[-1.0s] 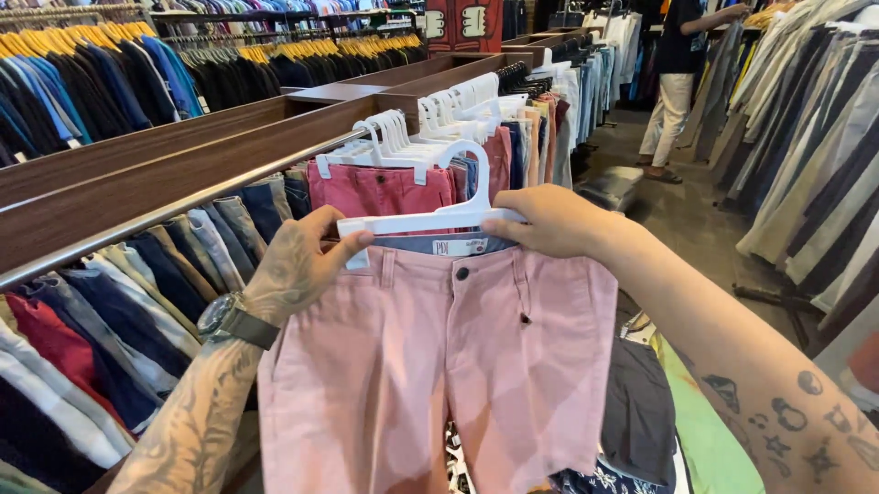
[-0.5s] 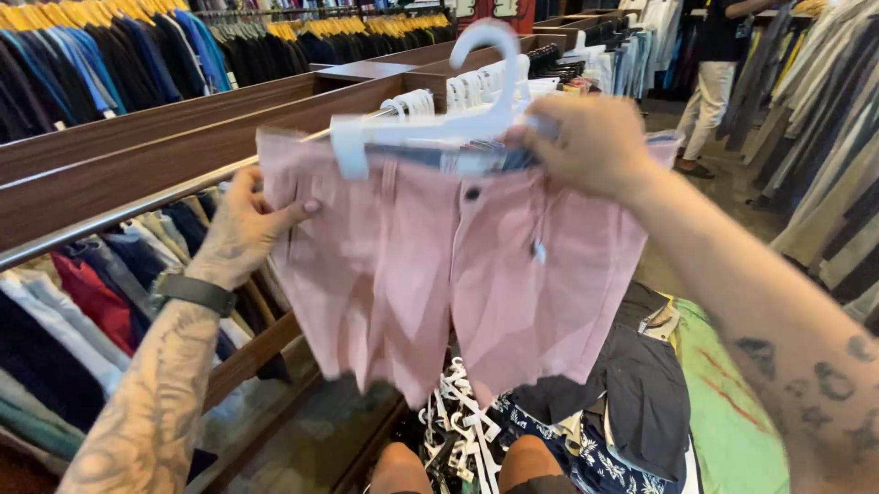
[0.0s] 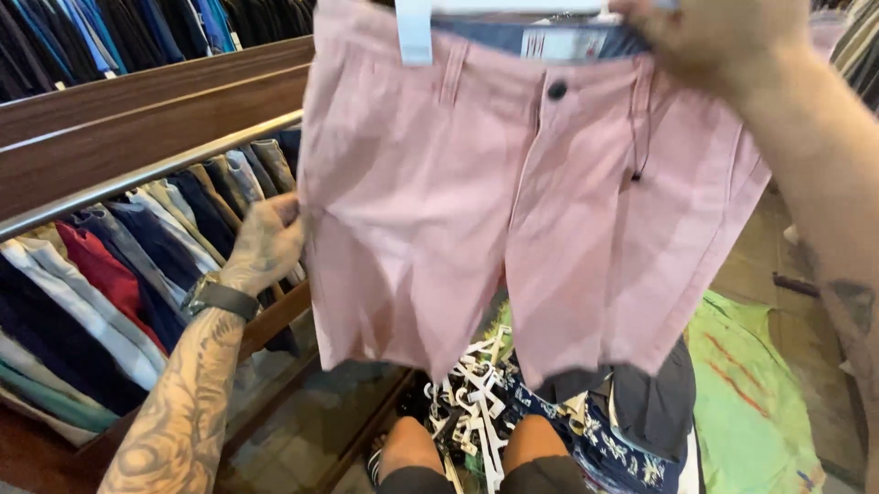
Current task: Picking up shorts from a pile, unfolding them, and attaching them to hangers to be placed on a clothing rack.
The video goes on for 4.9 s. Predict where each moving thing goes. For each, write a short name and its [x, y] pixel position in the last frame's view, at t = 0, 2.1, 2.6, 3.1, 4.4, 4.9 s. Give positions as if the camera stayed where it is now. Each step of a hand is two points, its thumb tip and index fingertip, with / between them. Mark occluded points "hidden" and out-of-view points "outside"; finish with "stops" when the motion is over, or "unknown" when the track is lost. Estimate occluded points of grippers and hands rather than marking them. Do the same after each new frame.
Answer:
light pink shorts: [515, 199] [411, 400] [399, 373] [385, 278] [376, 427] [374, 411]
white plastic clip hanger: [529, 4] [418, 440] [403, 386] [379, 192] [434, 409] [421, 389]
right hand: [594, 17]/[679, 50] [449, 466]/[451, 428] [432, 395]/[436, 393] [403, 198]/[413, 198] [463, 462]/[471, 465] [431, 405]/[435, 410]

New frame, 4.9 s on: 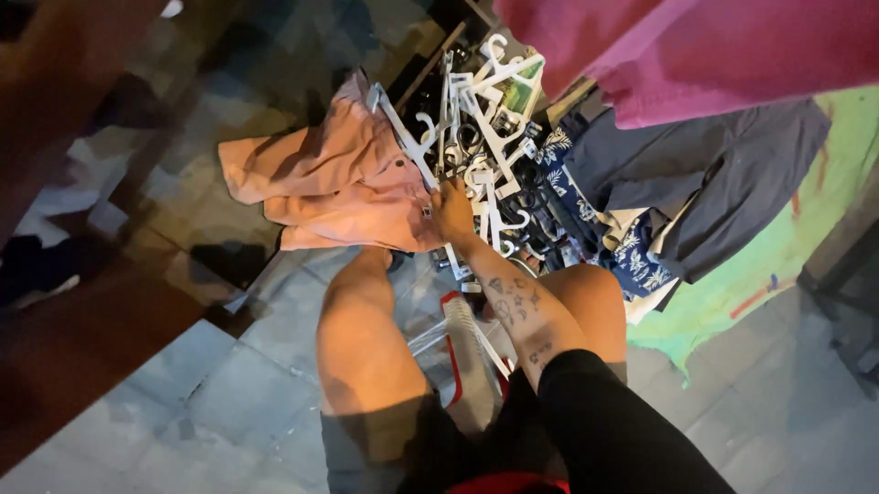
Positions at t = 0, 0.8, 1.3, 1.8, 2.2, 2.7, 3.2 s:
light pink shorts: [343, 178] outside outside outside hidden outside outside

